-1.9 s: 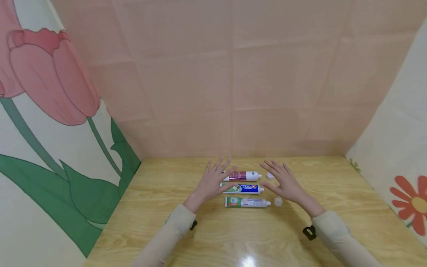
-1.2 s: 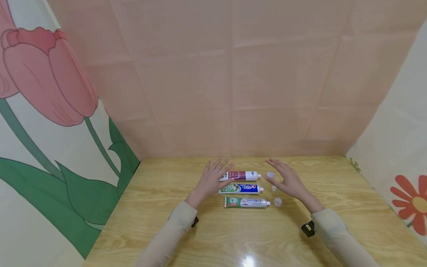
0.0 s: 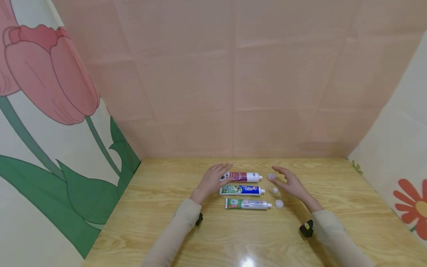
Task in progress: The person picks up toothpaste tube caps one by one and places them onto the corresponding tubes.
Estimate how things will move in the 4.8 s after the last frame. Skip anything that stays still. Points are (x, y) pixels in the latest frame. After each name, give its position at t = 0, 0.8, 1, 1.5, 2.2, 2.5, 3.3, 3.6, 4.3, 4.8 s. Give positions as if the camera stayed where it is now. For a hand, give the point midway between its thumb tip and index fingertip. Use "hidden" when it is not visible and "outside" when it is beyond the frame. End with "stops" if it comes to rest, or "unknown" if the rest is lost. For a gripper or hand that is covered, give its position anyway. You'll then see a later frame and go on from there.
left hand: (240, 172) (243, 171) (244, 173) (245, 177) (247, 178) (247, 178) (250, 180) (250, 180) (250, 178) (250, 176)

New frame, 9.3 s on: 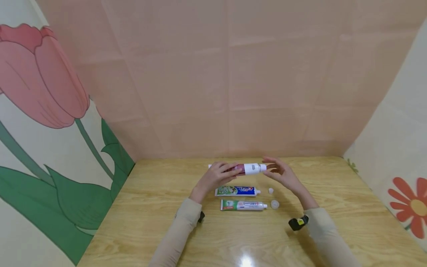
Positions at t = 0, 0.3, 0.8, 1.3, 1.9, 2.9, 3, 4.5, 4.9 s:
right hand: (273, 166) (272, 170) (272, 170) (271, 166) (273, 173) stops

